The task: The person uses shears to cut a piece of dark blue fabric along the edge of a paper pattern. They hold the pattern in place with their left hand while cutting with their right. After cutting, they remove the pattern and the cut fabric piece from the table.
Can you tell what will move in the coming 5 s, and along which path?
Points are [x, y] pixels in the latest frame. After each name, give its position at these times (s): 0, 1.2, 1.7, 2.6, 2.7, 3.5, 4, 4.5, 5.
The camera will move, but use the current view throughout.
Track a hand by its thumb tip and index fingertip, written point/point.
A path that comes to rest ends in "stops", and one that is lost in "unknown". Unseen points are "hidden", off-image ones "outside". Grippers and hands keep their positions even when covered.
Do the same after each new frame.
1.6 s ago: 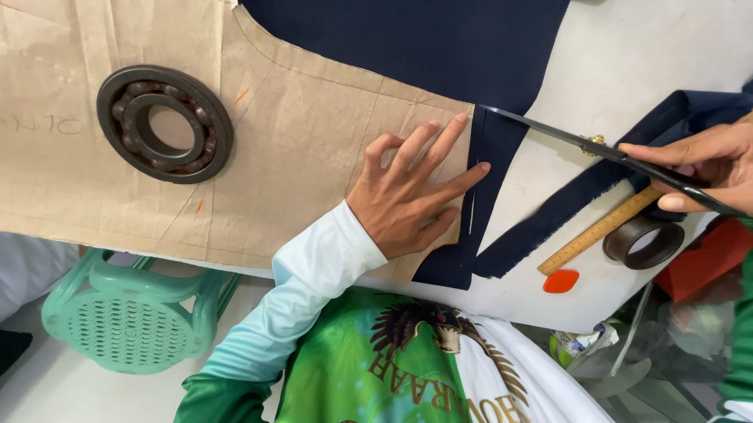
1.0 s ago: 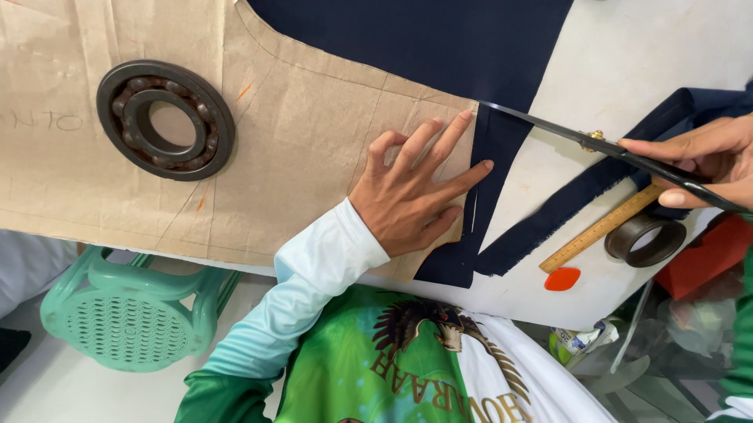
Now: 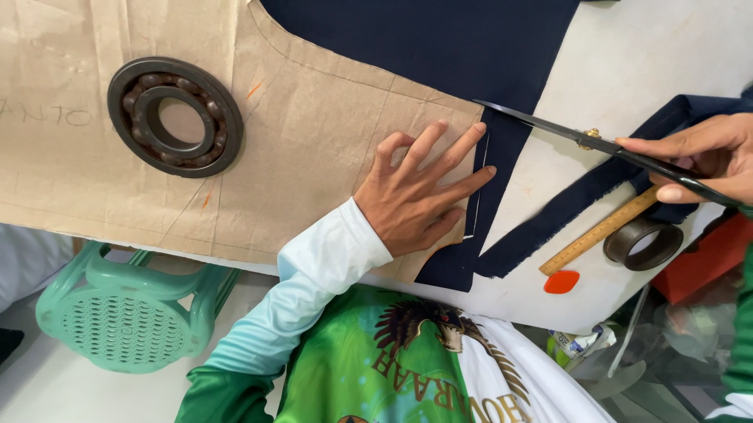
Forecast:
black tailor's shears: [614, 149] [605, 139] [605, 138] [591, 140] [594, 140] [586, 139] [571, 136] [558, 136] [554, 139]
dark blue fabric offcut strip: [492, 196] [565, 249] [558, 240] stops
left hand: [452, 200]/[489, 169] [497, 305]/[501, 294] [427, 167]/[422, 126] [432, 169]/[432, 117] [430, 169]/[431, 116] [428, 174]/[429, 120] [425, 173]/[427, 122] [429, 174]/[422, 125] [420, 159]/[407, 125]
right hand: [654, 197]/[622, 138] [645, 192]/[617, 134] [649, 189]/[615, 133] [641, 195]/[603, 133] [643, 196]/[607, 132] [629, 191]/[600, 133] [615, 194]/[586, 132] [599, 193]/[571, 129] [592, 195]/[564, 135]

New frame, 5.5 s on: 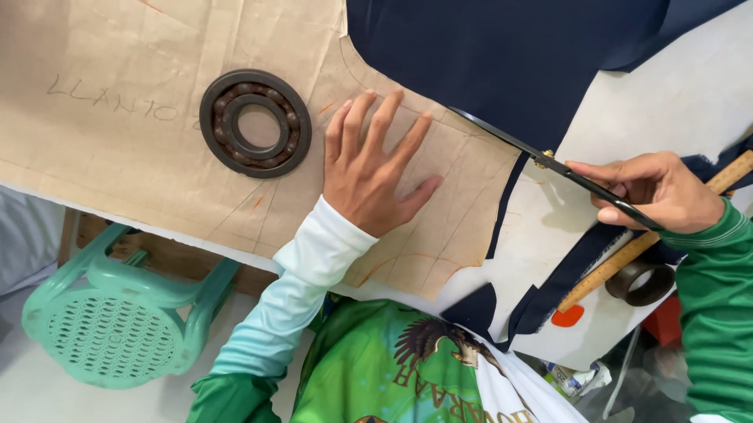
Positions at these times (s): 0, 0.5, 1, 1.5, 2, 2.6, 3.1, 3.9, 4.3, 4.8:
black tailor's shears: [564, 170] [554, 165] [544, 159] [546, 158] [542, 155] [537, 150] [525, 146] [523, 149] [517, 148] [515, 150]
left hand: [438, 172]/[426, 118] [435, 170]/[424, 114] [435, 171]/[415, 115] [432, 171]/[413, 116] [436, 172]/[408, 124] [433, 171]/[404, 128] [433, 173]/[402, 134] [383, 122]/[360, 85] [383, 129]/[351, 90] [372, 120]/[348, 102]
right hand: [599, 220]/[573, 166] [589, 217]/[565, 161] [574, 210]/[554, 154] [576, 210]/[556, 154] [573, 206]/[551, 148] [568, 202]/[547, 144] [557, 198]/[533, 140] [558, 202]/[535, 143] [549, 201]/[527, 139] [546, 205]/[525, 143]

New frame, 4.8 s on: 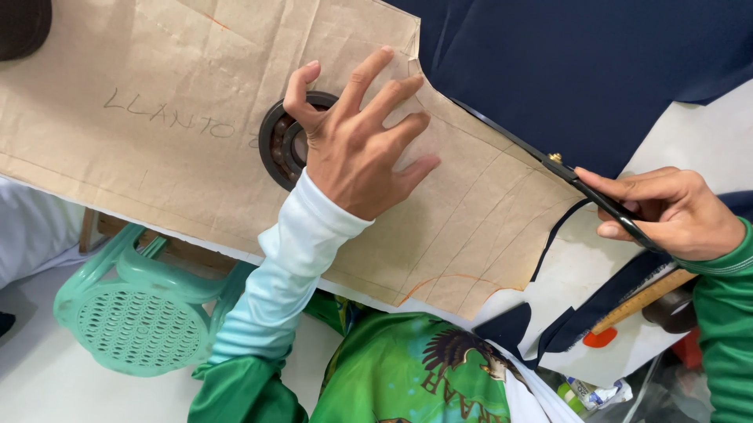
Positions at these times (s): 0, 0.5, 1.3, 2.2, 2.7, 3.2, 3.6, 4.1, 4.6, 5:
black tailor's shears: [569, 176] [561, 172] [551, 172] [529, 183] [518, 188] [517, 190] [503, 189] [494, 197] [478, 197] [475, 199]
left hand: [431, 145]/[414, 130] [428, 162]/[429, 120] [428, 162]/[427, 119] [420, 169]/[428, 120] [407, 137]/[407, 71] [402, 125]/[410, 71] [402, 119]/[406, 70] [401, 123]/[407, 73] [401, 123]/[407, 67] [405, 118]/[408, 68]
right hand: [599, 236]/[581, 171] [586, 232]/[573, 168] [575, 238]/[567, 172] [543, 251]/[545, 185] [521, 256]/[531, 189] [522, 262]/[533, 191] [503, 260]/[517, 195] [487, 265]/[509, 203] [463, 261]/[492, 204] [462, 259]/[484, 204]

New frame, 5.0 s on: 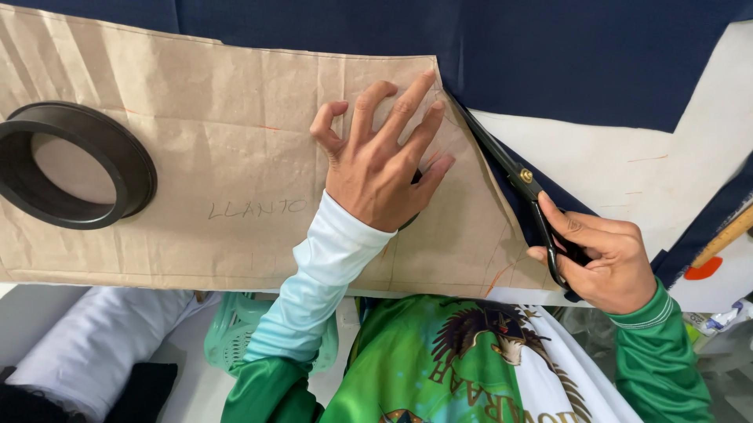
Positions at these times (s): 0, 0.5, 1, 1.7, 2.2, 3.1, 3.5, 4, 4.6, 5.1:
black tailor's shears: [531, 189] [517, 192] [499, 201] [487, 206] [482, 200] [485, 200] [486, 198] [482, 199] [536, 177] [603, 84]
left hand: [444, 148]/[436, 110] [442, 148]/[437, 111] [443, 147]/[436, 111] [440, 152]/[435, 115] [440, 151]/[433, 117] [441, 153]/[433, 116] [439, 155]/[431, 114] [438, 156]/[431, 115] [431, 155]/[427, 116] [440, 163]/[432, 115]
right hand: [533, 247]/[542, 194] [513, 251]/[528, 197] [492, 257]/[514, 205] [477, 262]/[499, 210] [471, 259]/[493, 207] [480, 262]/[497, 204] [483, 261]/[499, 204] [477, 262]/[494, 206] [567, 243]/[553, 179] [675, 136]/[617, 75]

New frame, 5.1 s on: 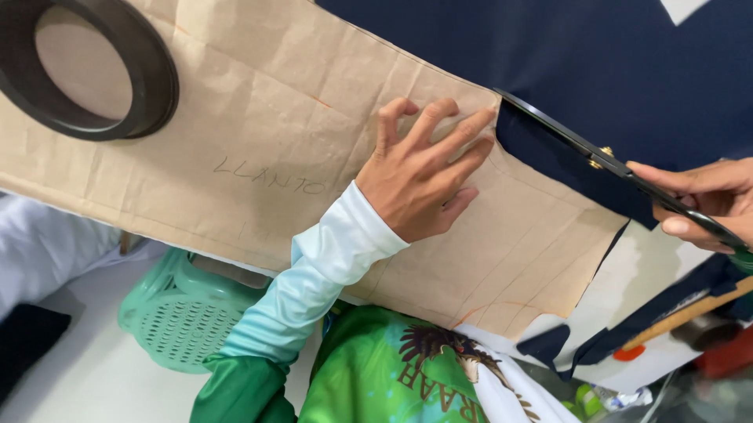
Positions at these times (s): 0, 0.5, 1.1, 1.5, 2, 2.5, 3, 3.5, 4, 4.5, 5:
black tailor's shears: [619, 168] [635, 154] [634, 149] [632, 147] [627, 146] [616, 142] [611, 140] [602, 141] [595, 137] [589, 130] [584, 129]
left hand: [467, 189]/[483, 142] [471, 190]/[487, 140] [470, 189]/[486, 139] [470, 184]/[483, 136] [468, 178]/[482, 138] [467, 171]/[473, 146] [467, 170]/[445, 101] [460, 172]/[439, 104] [460, 172]/[441, 103] [458, 176]/[439, 104] [457, 177]/[439, 108]
right hand: [664, 231]/[633, 164] [682, 214]/[647, 148] [686, 207]/[648, 142] [681, 207]/[646, 140] [674, 207]/[644, 138] [657, 203]/[632, 136] [652, 200]/[628, 131] [644, 205]/[622, 132] [638, 202]/[618, 131] [629, 197]/[611, 122] [622, 195]/[601, 121]

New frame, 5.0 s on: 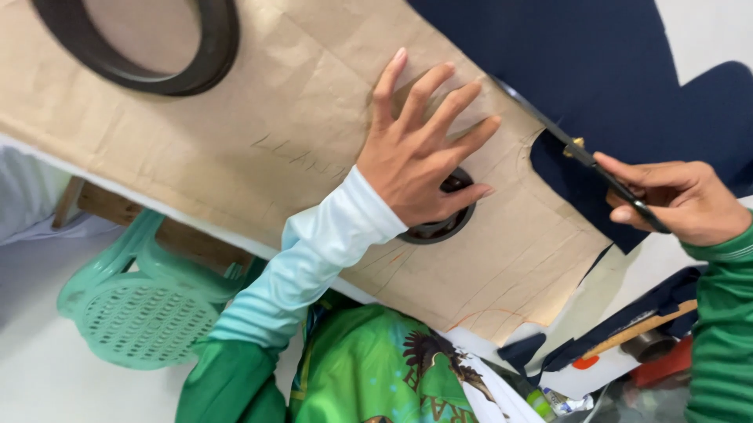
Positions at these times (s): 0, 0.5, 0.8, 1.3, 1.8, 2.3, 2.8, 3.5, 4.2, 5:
black tailor's shears: [587, 160] [587, 149] [583, 150] [577, 145] [574, 159] [564, 154] [569, 157] [569, 154] [561, 153] [549, 143]
left hand: [491, 187]/[496, 120] [488, 188]/[486, 124] [488, 191]/[486, 124] [436, 120]/[470, 103] [442, 114]/[466, 89] [442, 109]/[459, 88] [445, 108]/[460, 88] [417, 85]/[413, 49] [424, 70]/[395, 6] [410, 65]/[388, 11]
right hand: [614, 221]/[602, 155] [606, 204]/[596, 138] [599, 210]/[596, 148] [598, 203]/[592, 142] [598, 211]/[581, 159] [585, 212]/[579, 156] [589, 216]/[585, 155] [590, 219]/[586, 153] [580, 215]/[577, 149] [569, 208]/[567, 138]

